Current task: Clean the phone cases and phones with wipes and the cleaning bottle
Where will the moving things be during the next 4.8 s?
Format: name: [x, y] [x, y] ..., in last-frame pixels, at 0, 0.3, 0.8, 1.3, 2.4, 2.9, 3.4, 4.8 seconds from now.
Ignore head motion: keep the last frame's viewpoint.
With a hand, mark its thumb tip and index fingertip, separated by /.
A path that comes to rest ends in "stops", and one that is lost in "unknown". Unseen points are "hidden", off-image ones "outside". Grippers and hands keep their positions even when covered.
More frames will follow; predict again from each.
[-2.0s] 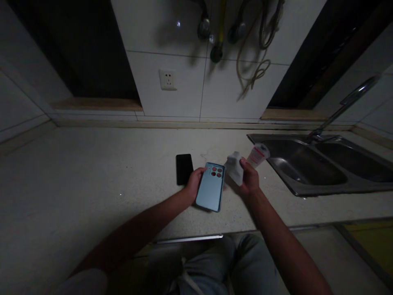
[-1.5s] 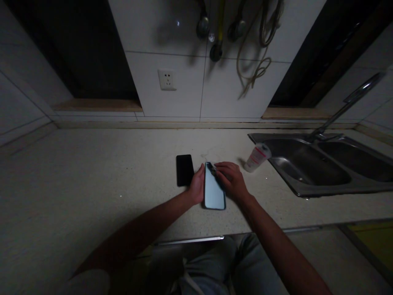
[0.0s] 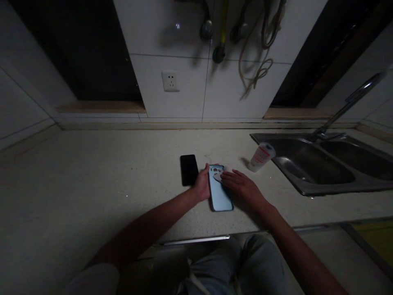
light blue cartoon phone case: [220, 188] [218, 187] [216, 192] [214, 193] [215, 187] [216, 189] [218, 192] [216, 182]
white wipe: [219, 176] [213, 168] [219, 174] [212, 176] [208, 205] [224, 200] [217, 172] [225, 207]
right hand: [227, 186]/[218, 183] [217, 175]/[213, 176] [219, 188]/[211, 184] [216, 192]/[205, 186] [217, 216]/[206, 216] [227, 210]/[221, 209] [222, 175]/[218, 172] [221, 208]/[217, 204]

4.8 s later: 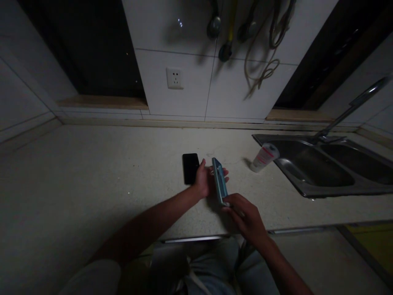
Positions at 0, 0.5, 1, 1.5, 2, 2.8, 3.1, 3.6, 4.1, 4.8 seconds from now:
white wipe: [228, 206] [219, 210] [246, 188] [220, 163] [207, 195] [208, 163] [216, 162] [220, 181] [213, 178] [229, 188]
right hand: [225, 207]/[221, 203] [228, 208]/[227, 203] [251, 188]/[252, 184] [224, 172]/[217, 167] [216, 207]/[206, 202] [215, 170]/[205, 166] [223, 172]/[213, 165] [226, 192]/[218, 184] [217, 186]/[209, 181] [231, 197]/[225, 191]

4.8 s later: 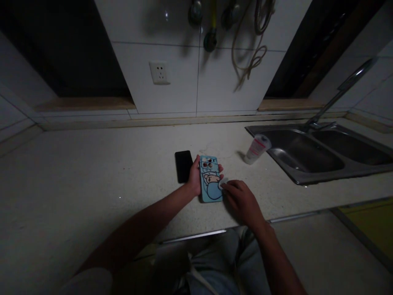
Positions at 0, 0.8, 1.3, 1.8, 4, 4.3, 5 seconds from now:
light blue cartoon phone case: [211, 179] [210, 179] [209, 177] [209, 172] [227, 163] stops
white smartphone with black screen: [184, 166] [184, 166] [184, 166] [184, 166] [189, 157] [193, 161] [187, 155]
white wipe: [223, 184] [224, 187] [210, 185] [199, 187] [204, 150] [209, 141] [181, 169]
left hand: [199, 157]/[216, 162] [200, 156]/[216, 161] [198, 156]/[215, 161] [200, 154]/[213, 160] [194, 155]/[197, 153] [189, 147]/[201, 151] [178, 149]/[195, 147]
right hand: [226, 192]/[220, 187] [227, 195]/[221, 191] [215, 194]/[208, 188] [199, 200]/[197, 187] [205, 148]/[204, 151] [207, 148]/[209, 138] [184, 180]/[177, 173]

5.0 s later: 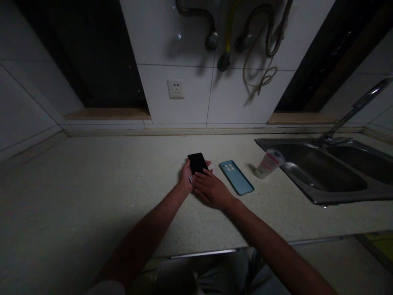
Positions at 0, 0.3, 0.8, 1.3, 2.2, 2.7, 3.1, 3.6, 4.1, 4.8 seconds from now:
white smartphone with black screen: [198, 166] [202, 170] [207, 172] [208, 172] [206, 171] [207, 170] [208, 175] [204, 166] [205, 170] [206, 174]
white wipe: [193, 179] [207, 167] [217, 161] [210, 159] [212, 163] [203, 184] [205, 153] [199, 179] [208, 156] [199, 173]
left hand: [189, 159]/[206, 159] [192, 158]/[209, 160] [197, 157]/[214, 161] [199, 158]/[214, 162] [198, 157]/[213, 162] [199, 158]/[215, 162] [200, 160]/[212, 163] [196, 158]/[207, 160] [195, 156]/[209, 160] [197, 158]/[211, 167]
right hand: [196, 191]/[189, 184] [211, 174]/[205, 170] [221, 164]/[217, 163] [218, 168]/[212, 163] [218, 172]/[211, 166] [210, 189]/[203, 190] [209, 160]/[204, 158] [204, 180]/[203, 183] [212, 163]/[207, 160] [204, 177]/[198, 177]

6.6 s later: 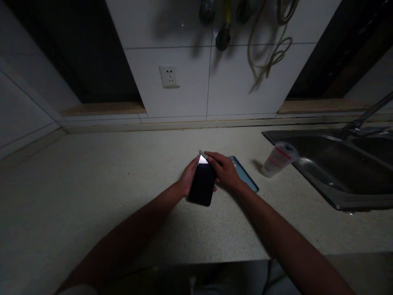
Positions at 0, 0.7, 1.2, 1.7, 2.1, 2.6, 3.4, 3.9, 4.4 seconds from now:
white smartphone with black screen: [203, 180] [199, 176] [202, 178] [201, 179] [204, 182] [202, 179] [202, 177] [198, 171] [203, 179]
white wipe: [203, 154] [208, 152] [204, 156] [191, 173] [203, 158] [193, 183] [200, 169] [193, 189] [208, 174]
left hand: [200, 158]/[214, 168] [204, 157]/[212, 167] [199, 160]/[205, 162] [190, 155]/[207, 158] [194, 154]/[212, 163] [193, 153]/[209, 157] [189, 154]/[207, 156] [185, 155]/[204, 154] [192, 155]/[212, 158]
right hand: [208, 158]/[202, 153] [212, 153]/[210, 151] [209, 158]/[204, 153] [198, 178]/[189, 177] [210, 162]/[202, 158] [197, 185]/[190, 185] [207, 168]/[201, 166] [194, 189]/[187, 190] [212, 176]/[205, 177]

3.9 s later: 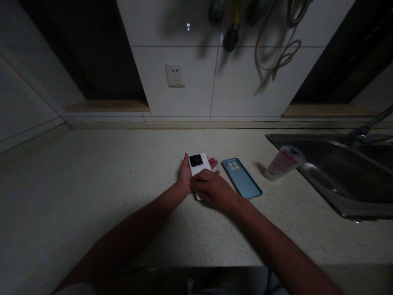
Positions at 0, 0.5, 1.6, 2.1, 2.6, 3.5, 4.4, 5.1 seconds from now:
white smartphone with black screen: [201, 172] [206, 180] [211, 186] [209, 184] [210, 189] [212, 184] [207, 172] [207, 172]
white wipe: [195, 189] [211, 175] [214, 166] [204, 178] [218, 164] [226, 160] [230, 162] [211, 184]
left hand: [188, 155]/[207, 155] [195, 155]/[215, 159] [200, 158]/[219, 165] [199, 158]/[217, 164] [203, 158]/[220, 168] [205, 159]/[225, 169] [211, 166]/[215, 161] [202, 159]/[211, 164]
right hand: [196, 189]/[189, 190] [215, 177]/[208, 178] [219, 170]/[211, 168] [211, 183]/[202, 183] [223, 167]/[215, 163] [222, 163]/[222, 161] [228, 159]/[229, 156] [214, 183]/[207, 182]

